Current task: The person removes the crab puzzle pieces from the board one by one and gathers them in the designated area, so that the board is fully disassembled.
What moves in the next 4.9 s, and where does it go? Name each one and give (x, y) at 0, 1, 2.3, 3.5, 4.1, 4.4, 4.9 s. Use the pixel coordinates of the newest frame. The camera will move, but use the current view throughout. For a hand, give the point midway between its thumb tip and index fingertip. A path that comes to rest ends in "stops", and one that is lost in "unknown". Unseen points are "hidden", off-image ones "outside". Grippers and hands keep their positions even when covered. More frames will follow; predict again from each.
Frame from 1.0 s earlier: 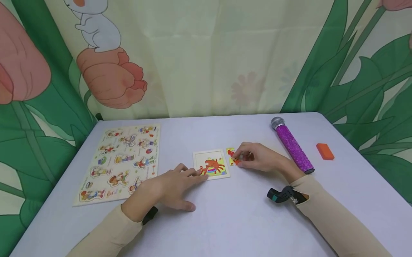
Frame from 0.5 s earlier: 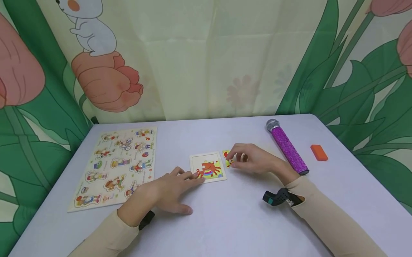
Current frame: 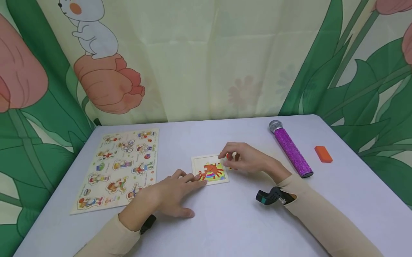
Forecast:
orange crab body puzzle piece: (210, 168) (210, 168) (209, 168) (217, 161) (231, 161) (235, 160) (246, 163)
right hand: (224, 163) (208, 166) (207, 173) (218, 165) (231, 163) (238, 163) (247, 165)

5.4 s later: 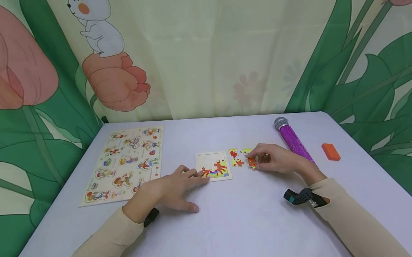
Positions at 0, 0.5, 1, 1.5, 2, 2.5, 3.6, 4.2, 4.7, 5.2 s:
yellow puzzle piece with orange crab arm: (221, 163) (221, 163) (221, 163) (221, 163) (221, 163) (221, 163) (221, 163) (221, 162) (224, 159) (232, 161)
left hand: (206, 195) (206, 196) (206, 196) (205, 195) (206, 192) (203, 183) stops
right hand: (254, 163) (255, 165) (255, 160) (241, 160) (229, 162) (221, 167) (220, 165) (219, 166) (225, 161) (233, 164)

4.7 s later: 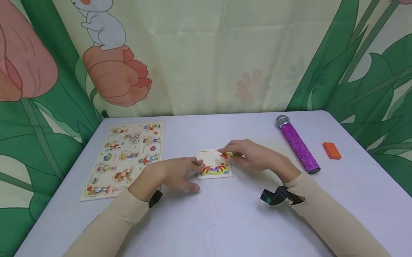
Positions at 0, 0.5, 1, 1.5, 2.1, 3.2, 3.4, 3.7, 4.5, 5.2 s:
yellow puzzle piece with orange crab arm: (225, 156) (234, 158) (245, 156) (256, 155) (265, 159) hidden hidden hidden hidden (266, 162)
left hand: (204, 180) (204, 180) (203, 180) (203, 181) (203, 178) (206, 165) stops
right hand: (226, 157) (234, 161) (245, 158) (256, 157) (266, 161) (254, 158) (245, 160) (235, 161) (215, 168) (207, 171)

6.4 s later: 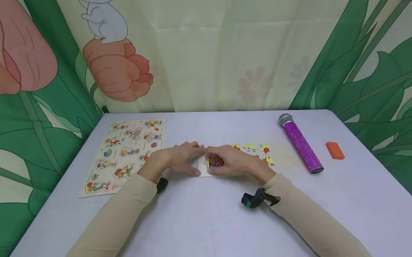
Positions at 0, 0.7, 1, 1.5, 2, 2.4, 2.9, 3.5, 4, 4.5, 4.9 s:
yellow puzzle piece with crab legs: (211, 163) (209, 163) (212, 162) (228, 154) (239, 155) (244, 159) (248, 166) (246, 171) (246, 173) stops
right hand: (211, 167) (207, 169) (211, 165) (225, 158) (237, 159) (244, 163) (249, 170) (247, 174) (247, 173) (236, 166) (225, 166)

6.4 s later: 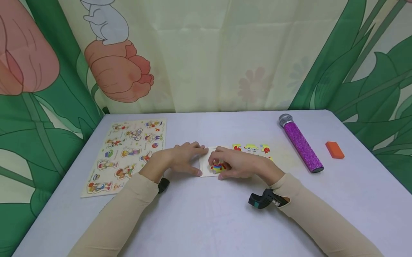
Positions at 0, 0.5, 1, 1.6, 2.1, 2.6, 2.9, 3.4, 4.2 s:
rainbow striped puzzle piece: (216, 168) (217, 165) (219, 165) (232, 163) (243, 161) (255, 161) (259, 165) (264, 167) (262, 172)
right hand: (216, 174) (216, 170) (218, 170) (231, 165) (241, 165) (255, 164) (259, 168) (262, 170) (262, 176)

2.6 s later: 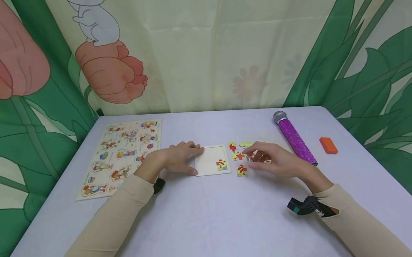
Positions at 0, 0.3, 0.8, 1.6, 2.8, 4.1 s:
rainbow striped puzzle piece: (250, 158) (254, 162) (259, 164) (257, 169) hidden hidden
right hand: (249, 162) (254, 165) (257, 168) (257, 174) (238, 169) (222, 169)

